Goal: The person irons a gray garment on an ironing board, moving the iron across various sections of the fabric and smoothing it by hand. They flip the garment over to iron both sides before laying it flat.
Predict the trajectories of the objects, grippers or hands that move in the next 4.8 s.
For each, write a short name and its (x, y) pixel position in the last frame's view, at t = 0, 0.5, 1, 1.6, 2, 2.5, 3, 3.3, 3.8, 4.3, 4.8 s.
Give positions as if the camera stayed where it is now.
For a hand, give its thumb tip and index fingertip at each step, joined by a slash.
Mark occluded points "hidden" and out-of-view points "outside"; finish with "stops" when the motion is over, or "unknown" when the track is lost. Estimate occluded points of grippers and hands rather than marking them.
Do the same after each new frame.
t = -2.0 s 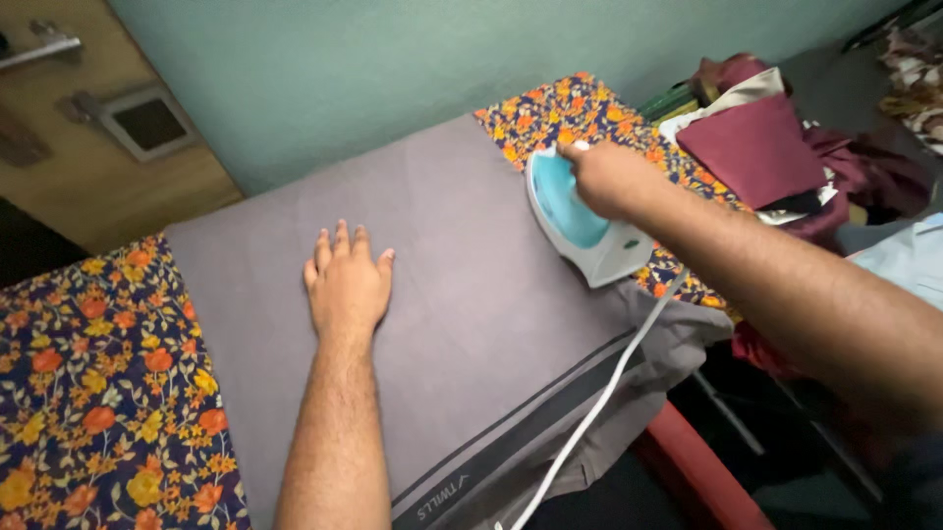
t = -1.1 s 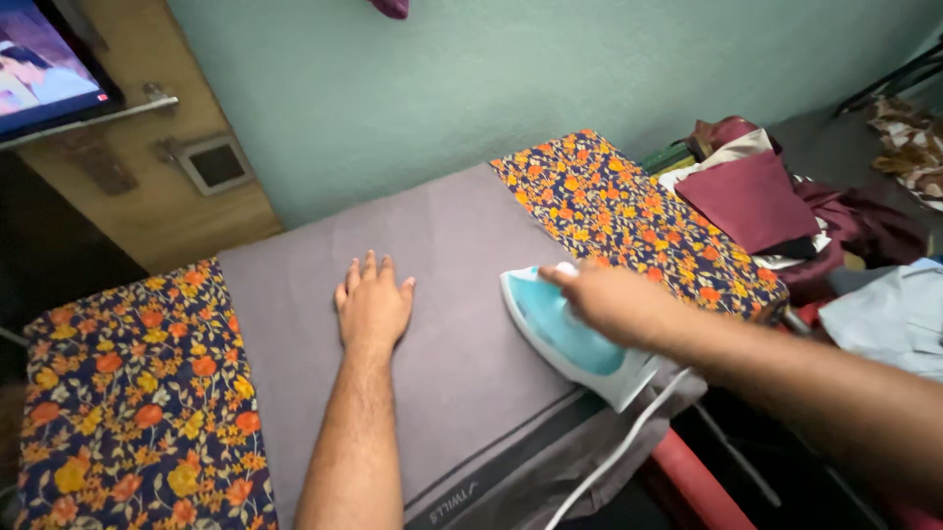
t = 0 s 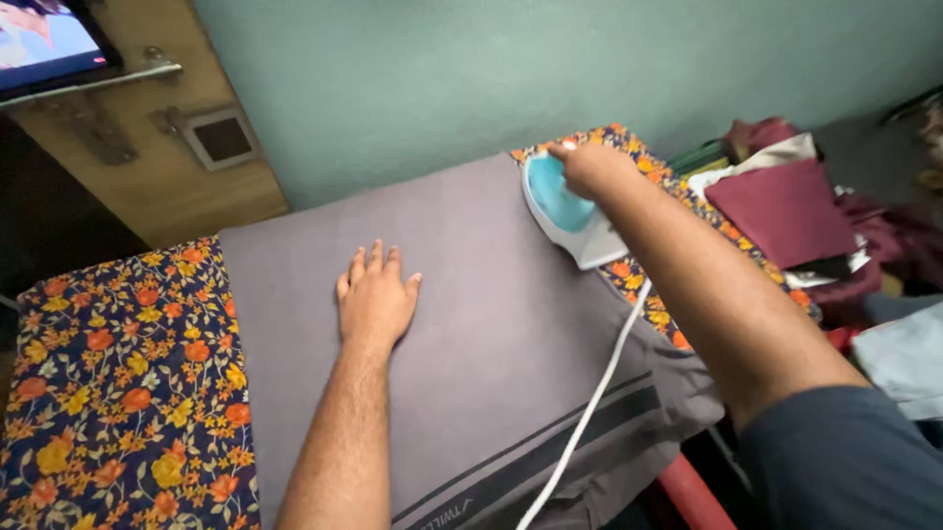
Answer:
white and turquoise iron: (570, 211) (666, 301) (545, 262) (560, 209) (628, 283) (609, 333) (516, 232) (480, 203) (572, 323) (497, 267) (447, 229)
left hand: (417, 278)/(393, 249) (423, 272)/(398, 244) (424, 280)/(400, 251) (424, 275)/(400, 246) (421, 270)/(394, 241) (421, 267)/(397, 240) (403, 272)/(368, 250) (392, 272)/(357, 249) (384, 267)/(348, 244) (377, 265)/(353, 246) (361, 275)/(347, 249)
right hand: (578, 180)/(548, 148) (657, 268)/(626, 231) (543, 229)/(518, 203) (555, 176)/(543, 147) (619, 258)/(602, 220) (599, 303)/(574, 264) (510, 195)/(485, 170) (478, 173)/(452, 143) (556, 298)/(538, 261) (481, 236)/(462, 207) (424, 197)/(413, 165)

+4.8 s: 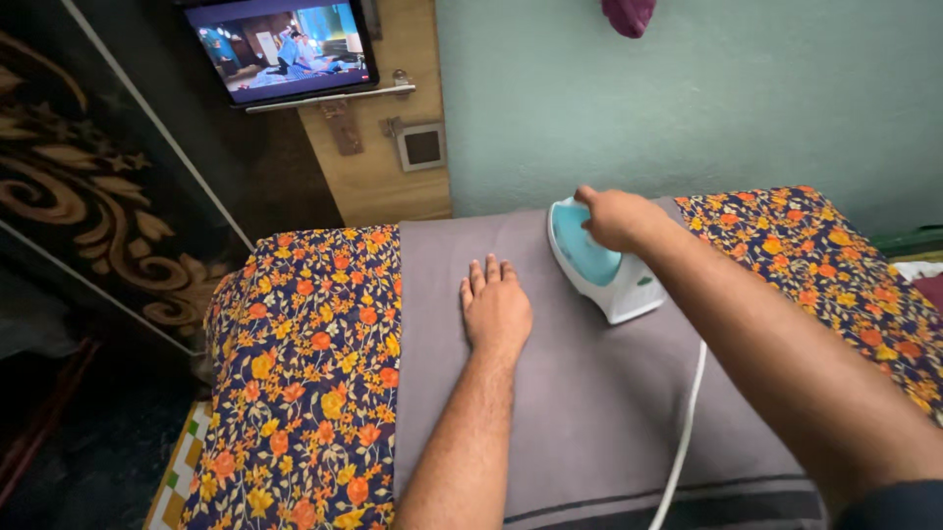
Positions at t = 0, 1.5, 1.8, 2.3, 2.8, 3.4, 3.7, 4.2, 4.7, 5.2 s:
white and turquoise iron: (600, 262) (591, 271) (638, 375) (581, 285) (566, 269) (612, 367) (617, 377) (535, 280) (518, 381) (484, 256)
left hand: (511, 288)/(502, 261) (507, 278)/(482, 255) (504, 280)/(480, 256) (479, 286)/(464, 262) (483, 276)/(462, 255) (565, 268)/(547, 258) (650, 331)/(572, 274) (531, 220)/(513, 203) (512, 357)/(496, 303) (470, 210)/(463, 189)
right hand: (585, 228)/(580, 196) (571, 231)/(570, 203) (621, 343)/(607, 300) (569, 251)/(557, 222) (546, 234)/(546, 202) (591, 286)/(595, 273) (666, 248)/(653, 244) (652, 339)/(657, 298) (626, 316)/(630, 276) (553, 306)/(569, 260)

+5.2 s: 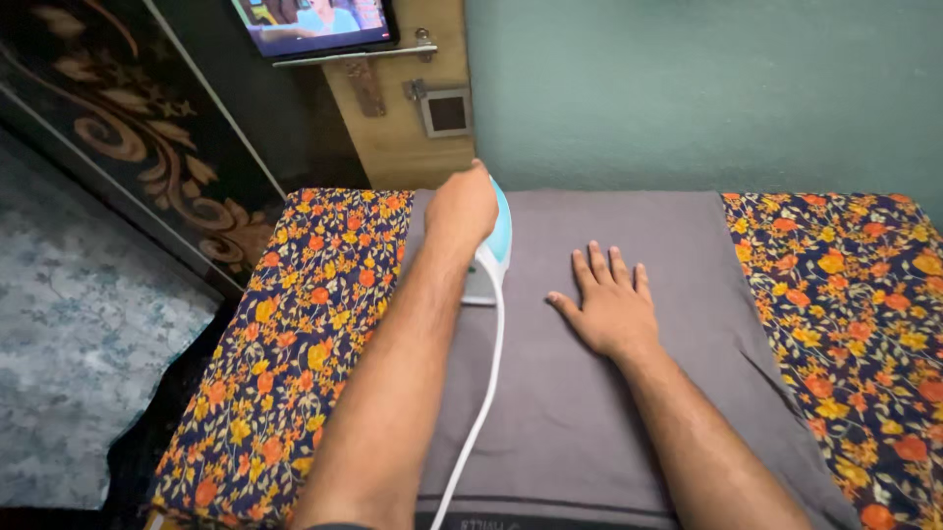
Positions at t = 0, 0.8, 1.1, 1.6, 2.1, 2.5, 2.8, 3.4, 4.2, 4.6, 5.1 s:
white and turquoise iron: (486, 238) (441, 393) (456, 274) (439, 317) (426, 284) (424, 226) (361, 295) (403, 397) (385, 321) (371, 329) (395, 234)
left hand: (474, 189)/(473, 167) (433, 347)/(444, 296) (448, 225)/(451, 198) (434, 265)/(443, 236) (419, 236)/(423, 207) (408, 176)/(411, 175) (347, 246)/(357, 210) (406, 346)/(404, 299) (384, 267)/(395, 237) (372, 290)/(383, 245) (385, 192)/(396, 176)

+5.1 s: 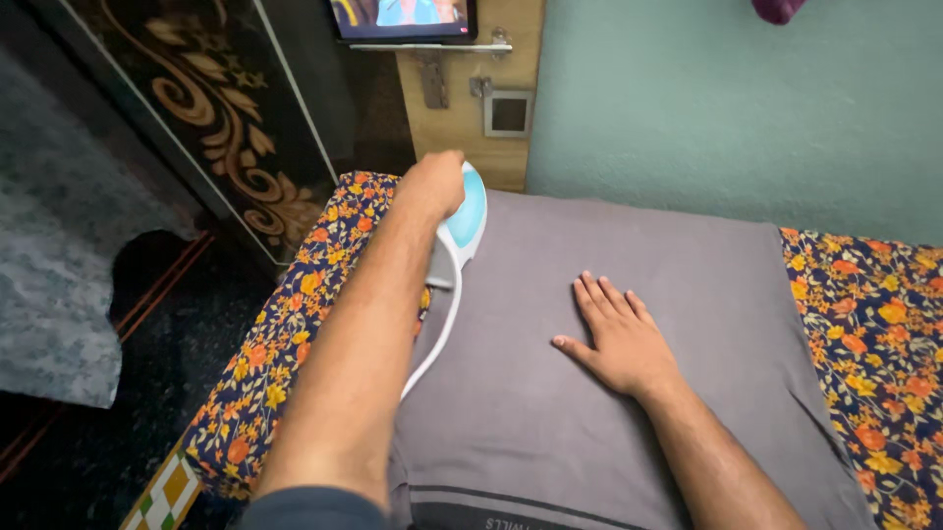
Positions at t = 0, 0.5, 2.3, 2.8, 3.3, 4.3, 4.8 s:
white and turquoise iron: (458, 224) (297, 418) (218, 373) stops
gray shirt: (604, 390) (604, 390) (604, 390) (594, 374) (666, 376) outside outside
left hand: (447, 181)/(458, 166) (286, 389)/(286, 319) (263, 516)/(204, 512) (429, 401)/(394, 377) (486, 340)/(476, 324) outside (411, 507)/(405, 461)
right hand: (558, 343)/(582, 283) (557, 332)/(579, 274) (763, 484)/(772, 469) unknown

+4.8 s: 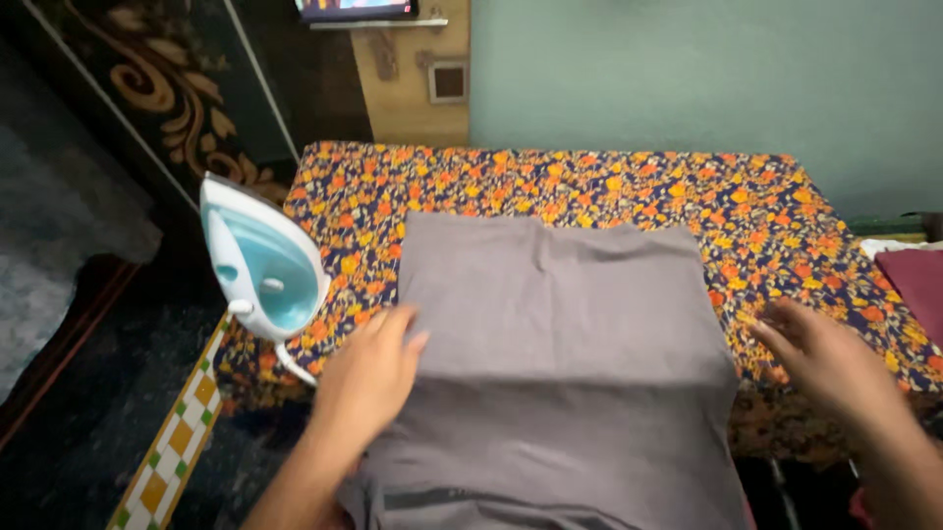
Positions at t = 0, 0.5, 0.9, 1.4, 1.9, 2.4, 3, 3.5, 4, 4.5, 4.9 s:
white and turquoise iron: (265, 262) (265, 262) (265, 262) (265, 262) (265, 262) (265, 262) (265, 262) (265, 262) (248, 295) (410, 330) (416, 247)
gray shirt: (553, 375) (548, 339) (549, 329) (556, 337) (555, 327) stops
left hand: (420, 340)/(408, 316) (428, 232)/(414, 211) (408, 203)/(401, 203) (453, 222)/(441, 207) (462, 250)/(436, 222) (483, 269)/(461, 237) (484, 270)/(462, 241) (374, 333)/(328, 309) (259, 329)/(231, 328) (401, 308)/(395, 296) (411, 213)/(406, 209)
right hand: (754, 330)/(767, 325) (681, 247)/(691, 233) (699, 218)/(702, 222) (639, 228)/(660, 198) (616, 254)/(639, 217) (601, 277)/(617, 237) (615, 275)/(633, 241) (619, 280)/(644, 240) (478, 367)/(479, 308) (498, 352)/(501, 296) (493, 352)/(497, 293)

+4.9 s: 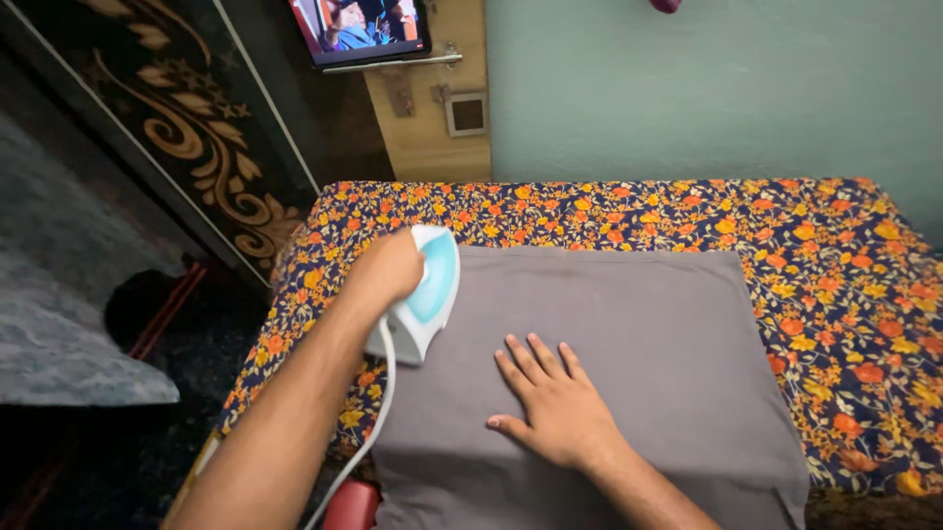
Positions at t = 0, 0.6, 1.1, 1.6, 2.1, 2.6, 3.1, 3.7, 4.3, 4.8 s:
white and turquoise iron: (420, 291) (380, 423) (420, 275) (403, 403) (489, 281) (461, 382) (527, 300) (519, 427) (566, 357) (602, 324)
left hand: (414, 257)/(411, 251) (377, 389)/(365, 369) (409, 241)/(414, 238) (409, 362)/(403, 340) (476, 238)/(483, 234) (456, 343)/(462, 333) (533, 257)/(527, 251) (534, 388)/(520, 337) (582, 311)/(578, 273) (629, 276)/(621, 239)
right hand: (492, 424)/(503, 351) (489, 425)/(500, 356) (491, 420)/(502, 351) (489, 412)/(501, 346) (491, 406)/(504, 338) (579, 380)/(582, 331) (595, 418)/(600, 354) (598, 417)/(611, 355) (642, 381)/(655, 344) (760, 373)/(721, 332)

